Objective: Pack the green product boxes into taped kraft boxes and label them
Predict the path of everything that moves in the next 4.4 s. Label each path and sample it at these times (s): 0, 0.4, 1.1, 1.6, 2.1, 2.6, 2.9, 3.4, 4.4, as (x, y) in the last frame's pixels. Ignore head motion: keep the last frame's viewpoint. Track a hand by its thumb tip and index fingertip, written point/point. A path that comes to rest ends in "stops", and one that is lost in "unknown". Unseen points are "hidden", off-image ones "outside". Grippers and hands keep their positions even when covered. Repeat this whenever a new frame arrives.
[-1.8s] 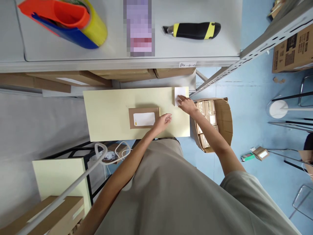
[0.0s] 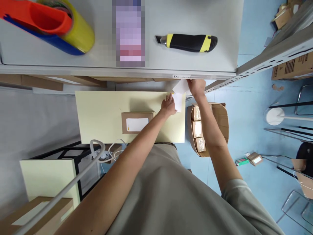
white adhesive label: (181, 87) (184, 86) (149, 126) (115, 142) (79, 153) (64, 151) (71, 148) (77, 148) (73, 146)
left hand: (178, 112)/(174, 96) (179, 111)/(175, 97) (129, 134)/(135, 132) (90, 160)/(100, 154) (61, 170)/(77, 162) (52, 165)/(64, 161) (62, 150)/(69, 148) (27, 118)/(41, 120) (67, 150)/(89, 145)
right hand: (188, 77)/(189, 78) (195, 81)/(192, 83) (161, 125)/(163, 128) (118, 137)/(130, 137) (65, 173)/(69, 167) (57, 166)/(61, 162) (59, 159)/(59, 159) (66, 159)/(78, 158) (33, 164)/(59, 161)

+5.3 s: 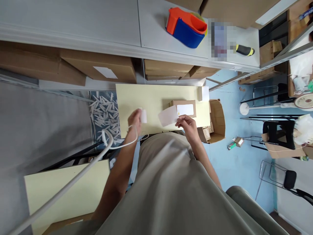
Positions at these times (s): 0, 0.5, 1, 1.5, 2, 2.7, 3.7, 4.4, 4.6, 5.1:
white adhesive label: (168, 116) (178, 115) (186, 106) (193, 112) (188, 113) (187, 111) (183, 109) stops
right hand: (178, 119)/(178, 121) (186, 116)/(186, 118) (184, 119)/(181, 116) (203, 107)/(199, 108) (198, 119)/(196, 121) (197, 108)/(196, 112) (192, 109)/(190, 111) (185, 110)/(186, 103) (180, 114)/(181, 105) (176, 117)/(177, 106)

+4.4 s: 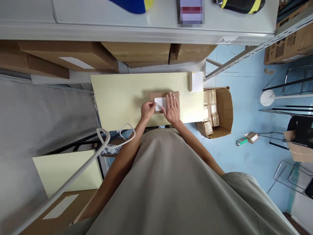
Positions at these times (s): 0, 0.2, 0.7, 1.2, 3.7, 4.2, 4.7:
small kraft box: (164, 102) (164, 102) (164, 102) (164, 102) (143, 88) (141, 89) (210, 117)
left hand: (156, 103)/(156, 105) (156, 103)/(156, 105) (155, 103)/(155, 105) (155, 105)/(152, 107) (129, 88)/(130, 88) (129, 90)/(126, 84) (210, 114)/(204, 110)
right hand: (162, 106)/(167, 96) (157, 110)/(162, 98) (153, 113)/(157, 99) (155, 111)/(159, 99) (153, 86)/(154, 89) (158, 94)/(156, 96) (223, 124)/(218, 122)

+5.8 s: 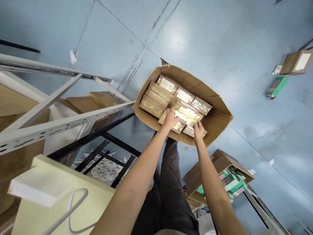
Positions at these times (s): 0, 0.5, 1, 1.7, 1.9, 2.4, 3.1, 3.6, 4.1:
small kraft box: (187, 114) (179, 110) (179, 110) (179, 110) (179, 110) hidden hidden hidden hidden
left hand: (177, 117)/(174, 106) (178, 141)/(179, 137) (166, 164)/(169, 161) outside outside outside outside outside outside

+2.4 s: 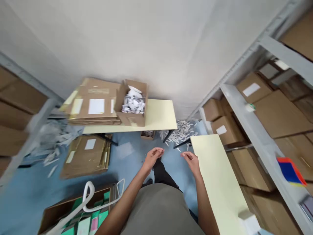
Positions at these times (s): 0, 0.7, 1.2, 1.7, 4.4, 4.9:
green product box: hidden hidden hidden hidden (60, 220) (147, 178)
left hand: (164, 150)/(163, 151) (105, 108)/(108, 116) (91, 111)/(97, 119) (88, 147)/(94, 151) (57, 234)/outside (131, 180)/(131, 176)
right hand: (183, 154)/(182, 155) (130, 104)/(133, 109) (120, 99)/(125, 106) (103, 129)/(110, 132) (59, 217)/(66, 205) (156, 189)/(165, 177)

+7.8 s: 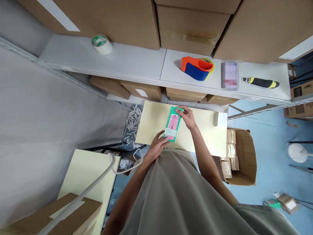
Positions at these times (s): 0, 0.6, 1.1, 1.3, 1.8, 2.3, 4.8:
green product box: (173, 124) (171, 125) (165, 125) (164, 124) (164, 126) (164, 125) (167, 120)
left hand: (167, 137)/(165, 131) (158, 136)/(158, 136) (157, 136)/(157, 136) (155, 134)/(158, 134) (154, 133)/(158, 134) (155, 133)/(159, 139) (159, 132)/(156, 128)
right hand: (175, 109)/(176, 109) (175, 111)/(175, 110) (169, 112)/(170, 110) (171, 110)/(170, 110) (167, 115)/(170, 113) (171, 113)/(171, 111) (176, 109)/(174, 112)

